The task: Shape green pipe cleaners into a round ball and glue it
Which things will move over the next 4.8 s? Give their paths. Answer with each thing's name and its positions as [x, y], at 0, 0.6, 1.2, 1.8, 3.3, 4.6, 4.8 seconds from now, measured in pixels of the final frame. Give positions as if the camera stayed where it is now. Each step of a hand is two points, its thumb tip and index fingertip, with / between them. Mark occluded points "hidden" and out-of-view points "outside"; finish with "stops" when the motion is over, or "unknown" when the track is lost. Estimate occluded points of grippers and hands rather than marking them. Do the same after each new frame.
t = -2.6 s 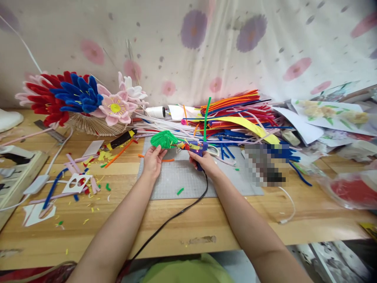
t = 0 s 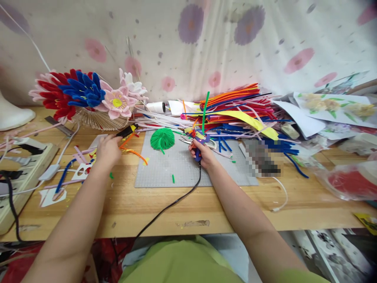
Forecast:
green pipe cleaner ball: [163, 140] [166, 134] [168, 136] [170, 134] [168, 135] [162, 146] [162, 146]
blue hot glue gun: [198, 142] [197, 141] [200, 142] [195, 145] [197, 144] [205, 138] [207, 137]
left hand: [119, 146]/[123, 140] [158, 140]/[156, 138] [163, 140]/[160, 140] [165, 141]/[162, 140] [163, 139]/[159, 139] [163, 155]/[168, 152] [161, 122]/[165, 119]
right hand: [194, 140]/[192, 145] [193, 140]/[191, 142] [194, 142]/[197, 150] [188, 145]/[193, 151] [190, 144]/[193, 151] [201, 135]/[198, 142] [203, 134]/[199, 141]

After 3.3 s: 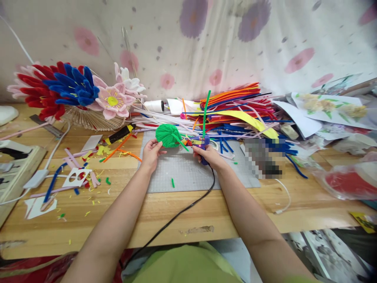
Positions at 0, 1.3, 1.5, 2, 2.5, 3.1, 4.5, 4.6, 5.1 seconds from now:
green pipe cleaner ball: [168, 136] [164, 149] stops
blue hot glue gun: [199, 145] [208, 139] [210, 138] [209, 139] [208, 138] [208, 139] [209, 134] [209, 135] [218, 134]
long translucent glue stick: hidden hidden hidden hidden hidden hidden [168, 137] [169, 137] [191, 152]
left hand: [163, 141]/[159, 141] [169, 163]/[175, 160] [161, 123]/[165, 119] [162, 117]/[162, 117] [162, 124]/[158, 120] [163, 125]/[158, 125] [181, 131]/[171, 132] [181, 132]/[171, 134] [203, 144]/[193, 146]
right hand: [192, 146]/[195, 153] [204, 136]/[200, 143] [206, 135]/[201, 142] [206, 135]/[201, 141] [205, 135]/[201, 142] [206, 136]/[202, 142] [201, 141]/[208, 134] [202, 141]/[209, 135] [211, 140]/[221, 133]

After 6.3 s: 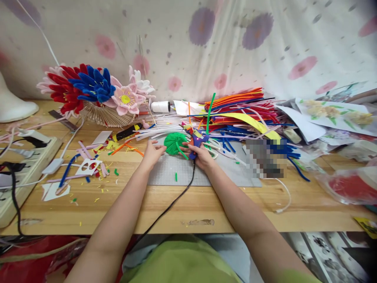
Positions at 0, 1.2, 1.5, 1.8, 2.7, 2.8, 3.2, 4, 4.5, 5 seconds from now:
green pipe cleaner ball: [176, 144] [177, 141] [173, 138] [174, 138] [173, 137] [173, 136] [174, 136] [174, 136] [167, 132] [166, 133]
blue hot glue gun: [196, 141] [201, 142] [212, 141] [203, 143] [201, 143] [201, 142] [201, 143] [201, 143] [242, 143] [250, 153]
long translucent glue stick: [223, 156] [226, 164] [243, 161] [231, 148] hidden hidden hidden hidden [283, 148] [308, 184]
left hand: [166, 148]/[157, 143] [181, 148]/[176, 145] [169, 141]/[166, 140] [172, 143]/[168, 139] [173, 144]/[168, 139] [173, 144]/[169, 139] [174, 144]/[169, 139] [174, 144]/[169, 139] [166, 139]/[161, 138] [166, 139]/[160, 139]
right hand: [188, 146]/[191, 141] [194, 141]/[196, 138] [205, 141]/[203, 145] [196, 146]/[198, 152] [193, 146]/[198, 152] [193, 146]/[198, 151] [194, 146]/[199, 152] [194, 148]/[199, 153] [231, 144]/[231, 148] [241, 152]/[244, 157]

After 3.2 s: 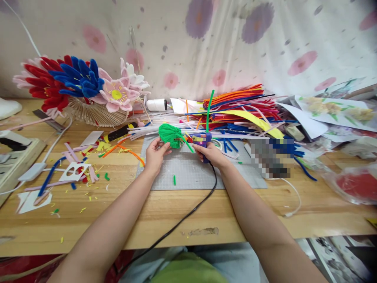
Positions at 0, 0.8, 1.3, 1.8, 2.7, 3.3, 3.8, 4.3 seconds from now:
green pipe cleaner ball: [171, 135] [171, 135] [163, 130] [162, 131] [167, 133] [175, 137] stops
blue hot glue gun: [201, 141] [202, 141] [246, 141] [254, 152] [250, 156] stops
long translucent glue stick: hidden hidden [295, 144] [321, 184] [312, 179] stops
left hand: [171, 143]/[165, 138] [171, 143]/[166, 138] [162, 138]/[157, 137] [162, 138]/[156, 138] [168, 141]/[162, 139] [173, 145]/[170, 139] stops
right hand: [193, 145]/[199, 152] [193, 147]/[199, 153] [233, 142]/[233, 147] [243, 151]/[246, 156] [196, 153]/[205, 141] [178, 143]/[190, 122] [175, 144]/[186, 124] [173, 145]/[182, 127]

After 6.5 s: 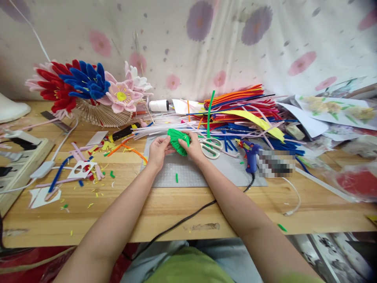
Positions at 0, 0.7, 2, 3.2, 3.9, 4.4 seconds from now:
green pipe cleaner ball: [178, 141] [177, 142] [178, 144] [177, 146] [176, 146] [176, 149]
left hand: [171, 135]/[165, 141] [172, 137]/[165, 136] [172, 145]/[165, 144] [175, 146]/[164, 144] stops

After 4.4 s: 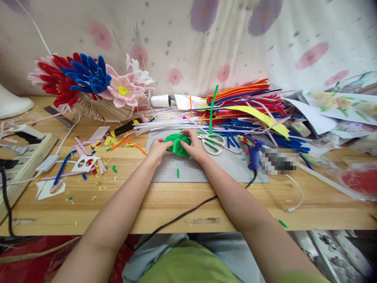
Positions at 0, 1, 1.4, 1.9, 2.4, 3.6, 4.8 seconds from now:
green pipe cleaner ball: [177, 145] [177, 146] [176, 145] [175, 146] [174, 145] [181, 134] [172, 134]
left hand: [176, 142]/[164, 139] [174, 140]/[167, 138] [179, 145]/[165, 138] [166, 138]/[162, 138] [172, 146]/[160, 139] [154, 126]/[156, 136] [169, 134]/[171, 133]
right hand: [182, 142]/[181, 133] [180, 143]/[177, 137] [179, 143]/[177, 138] [178, 143]/[177, 138] [177, 143]/[175, 138] [191, 126]/[182, 126] [177, 139]/[175, 137]

